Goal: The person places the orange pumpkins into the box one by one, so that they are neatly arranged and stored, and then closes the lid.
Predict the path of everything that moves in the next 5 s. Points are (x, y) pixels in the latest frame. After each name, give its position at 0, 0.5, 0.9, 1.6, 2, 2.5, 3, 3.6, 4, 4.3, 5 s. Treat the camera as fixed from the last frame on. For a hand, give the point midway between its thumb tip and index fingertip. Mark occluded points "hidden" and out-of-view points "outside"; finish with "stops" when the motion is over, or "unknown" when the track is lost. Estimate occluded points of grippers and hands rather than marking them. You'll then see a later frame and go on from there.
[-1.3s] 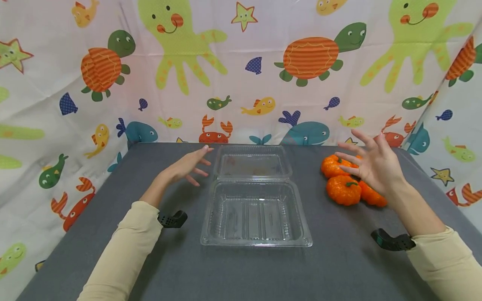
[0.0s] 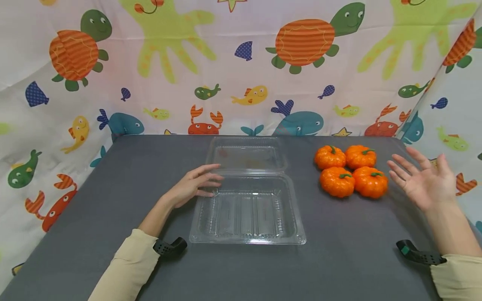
small orange pumpkin: (371, 182) (371, 182) (371, 182) (371, 182) (370, 181) (372, 183) (374, 183) (377, 181) (375, 179) (372, 175) (339, 162)
right hand: (421, 150) (423, 157) (403, 166) (379, 174) (378, 175) (377, 179) (379, 180) (383, 181) (383, 179) (379, 174) (347, 161)

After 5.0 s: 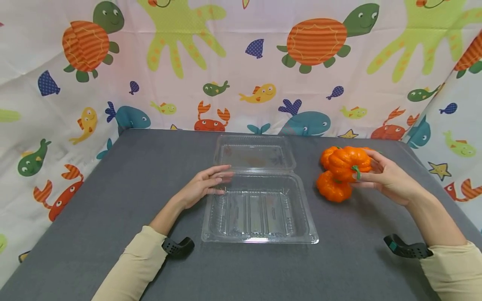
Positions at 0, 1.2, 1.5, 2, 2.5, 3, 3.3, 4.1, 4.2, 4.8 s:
small orange pumpkin: (349, 164) (302, 157) (287, 161) (263, 163) (244, 169) (243, 175) (240, 179) (237, 188) stops
right hand: (355, 162) (308, 155) (292, 158) (269, 161) (250, 167) (248, 172) (245, 177) (242, 186) stops

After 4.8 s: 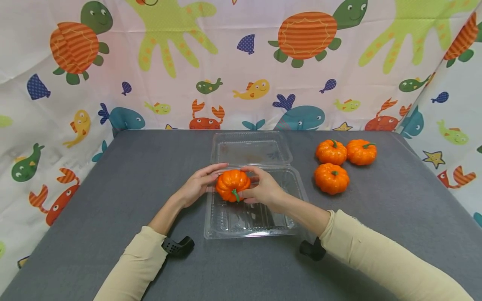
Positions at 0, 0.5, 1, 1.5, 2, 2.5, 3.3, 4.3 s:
right hand: (241, 182) (243, 182) (243, 183) (247, 184) (253, 181) (269, 174) (298, 154) (332, 147)

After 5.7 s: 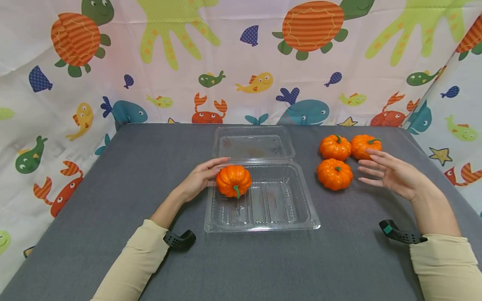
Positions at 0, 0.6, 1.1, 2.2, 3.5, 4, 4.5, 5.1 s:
small orange pumpkin: (334, 174) (334, 174) (333, 174) (334, 176) (329, 159) (317, 160) (294, 170) (264, 186)
right hand: (370, 154) (348, 163) (340, 166) (338, 170) (334, 153) (321, 154) (301, 162) (275, 178)

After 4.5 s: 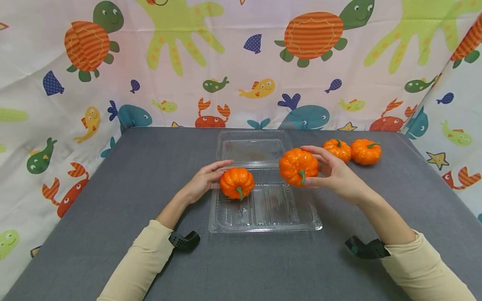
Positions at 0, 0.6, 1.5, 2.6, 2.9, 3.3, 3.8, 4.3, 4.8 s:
small orange pumpkin: (299, 167) (273, 182) (246, 200) (239, 202) (238, 204) stops
right hand: (303, 165) (278, 179) (251, 196) (241, 201) (240, 203) (238, 203) (238, 203) (241, 202) (242, 203)

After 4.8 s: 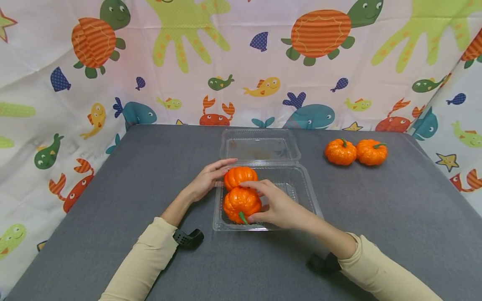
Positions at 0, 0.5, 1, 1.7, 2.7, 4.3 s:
right hand: (246, 202) (250, 203) (259, 198) (274, 185) (305, 150) (373, 128)

